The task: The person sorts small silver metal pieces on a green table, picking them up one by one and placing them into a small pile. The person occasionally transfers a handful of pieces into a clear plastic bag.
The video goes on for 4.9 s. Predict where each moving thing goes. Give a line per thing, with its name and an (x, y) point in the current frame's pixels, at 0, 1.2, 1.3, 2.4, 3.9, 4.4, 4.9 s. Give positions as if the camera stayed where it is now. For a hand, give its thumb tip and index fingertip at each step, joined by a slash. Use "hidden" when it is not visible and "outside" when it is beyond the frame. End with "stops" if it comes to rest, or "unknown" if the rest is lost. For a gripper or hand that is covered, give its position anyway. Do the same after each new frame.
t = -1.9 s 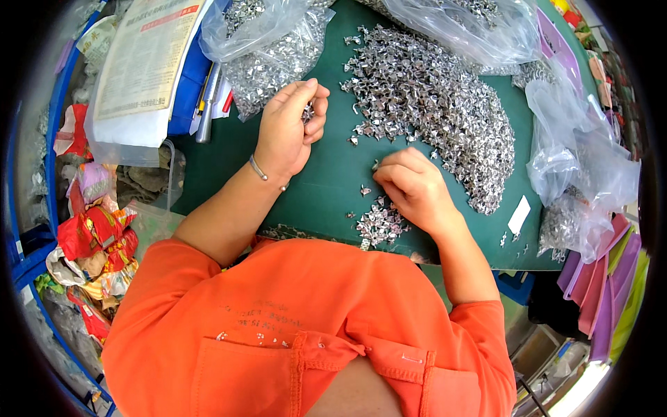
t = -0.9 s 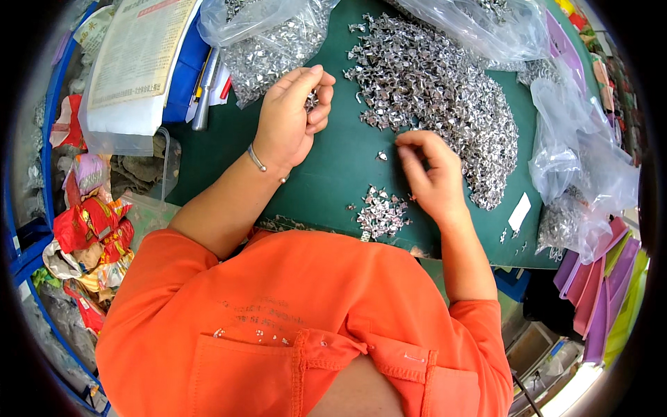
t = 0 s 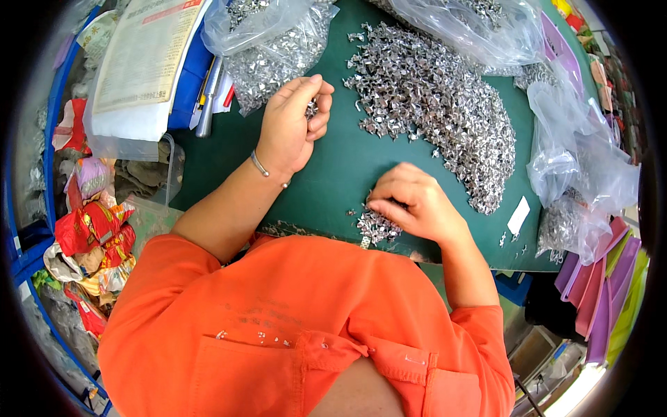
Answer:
handful of small silver metal pieces: (312, 108) (320, 119) (320, 120) hidden hidden hidden hidden
left hand: (315, 77)/(329, 88) (325, 87)/(339, 100) (325, 87)/(339, 100) (338, 362)/(326, 323) outside outside (369, 358)/(331, 317)
right hand: (380, 202)/(379, 194) (400, 190)/(401, 184) (397, 188)/(398, 181) (412, 178)/(404, 166) (425, 169)/(423, 157) (416, 198)/(401, 180) (433, 166)/(423, 149)

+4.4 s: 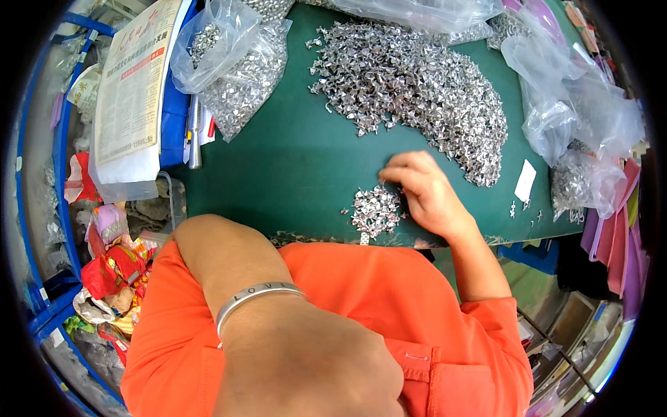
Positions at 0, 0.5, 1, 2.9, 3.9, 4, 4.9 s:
handful of small silver metal pieces: hidden hidden (304, 124) (339, 144) (332, 137) stops
left hand: outside (306, 342)/(296, 308) (306, 90)/(308, 122) (345, 107)/(359, 137) (337, 105)/(348, 125) stops
right hand: (410, 185)/(388, 170) (418, 149)/(402, 134) (402, 171)/(402, 169) (405, 150)/(404, 143) (416, 173)/(398, 164) (405, 174)/(395, 165) (388, 166)/(387, 159)

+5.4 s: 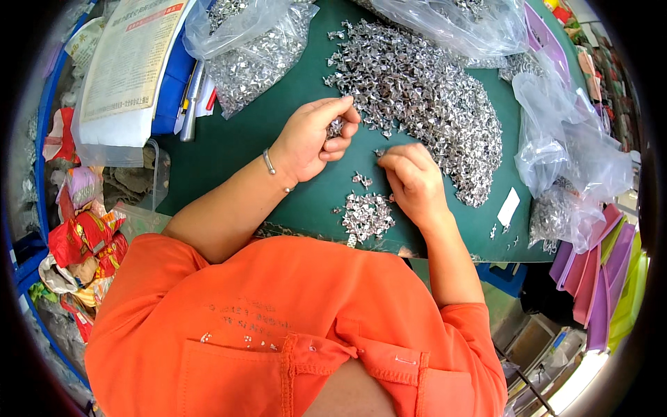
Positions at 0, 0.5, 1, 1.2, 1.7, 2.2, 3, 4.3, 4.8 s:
small silver metal piece: (379, 153) (374, 167) hidden hidden hidden hidden hidden hidden hidden
right hand: (388, 164)/(384, 160) (388, 166)/(383, 164) (374, 198)/(358, 182) (387, 153)/(368, 132) (395, 163)/(397, 154) (384, 170)/(385, 163) (402, 182)/(402, 179) (379, 161)/(382, 157) (395, 165)/(396, 157)

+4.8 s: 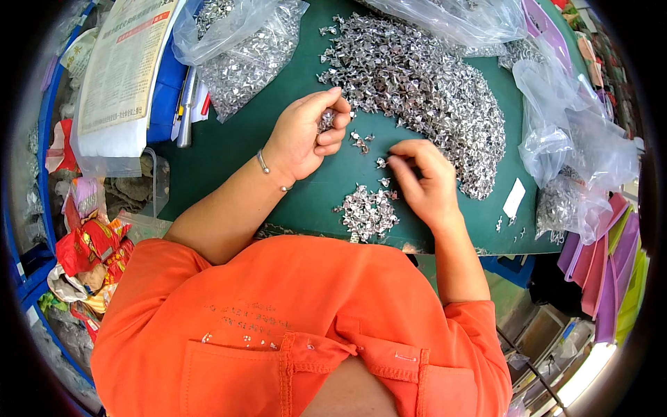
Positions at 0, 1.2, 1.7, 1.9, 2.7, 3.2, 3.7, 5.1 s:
handful of small silver metal pieces: (326, 121) (328, 120) (325, 115) (323, 115) (316, 107) (315, 107) (315, 108) (292, 98)
small silver metal piece: hidden (363, 144) (363, 144) (359, 164) hidden hidden hidden hidden
small silver metal piece: hidden (368, 133) (368, 133) (368, 133) (372, 145) (374, 152) (374, 159) hidden
left hand: (331, 88)/(342, 108) (334, 88)/(345, 108) (329, 84)/(341, 103) (327, 83)/(339, 102) (318, 76)/(330, 92) (318, 77)/(330, 93) (318, 75)/(329, 92) (281, 67)/(296, 82)
right hand: (396, 160)/(396, 152) (381, 188)/(377, 183) (384, 161)/(382, 154) (365, 171)/(365, 163) (360, 138)/(357, 129) (387, 145)/(385, 140) (384, 168)/(377, 158) (334, 127)/(319, 103)

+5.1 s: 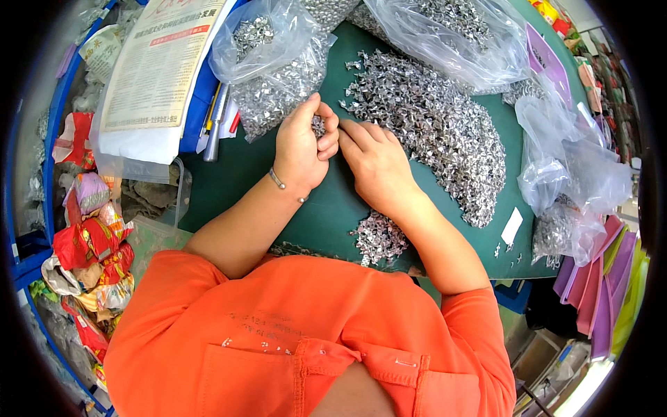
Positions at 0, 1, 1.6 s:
handful of small silver metal pieces: (318, 126) (330, 135) (316, 129)
heart-shaped silver wire piece: hidden (383, 168) (442, 187)
left hand: (310, 96)/(324, 112) (331, 104)/(342, 119) (317, 101)/(327, 114)
right hand: (354, 157)/(341, 133) (406, 189)/(403, 183) (446, 197)/(448, 192)

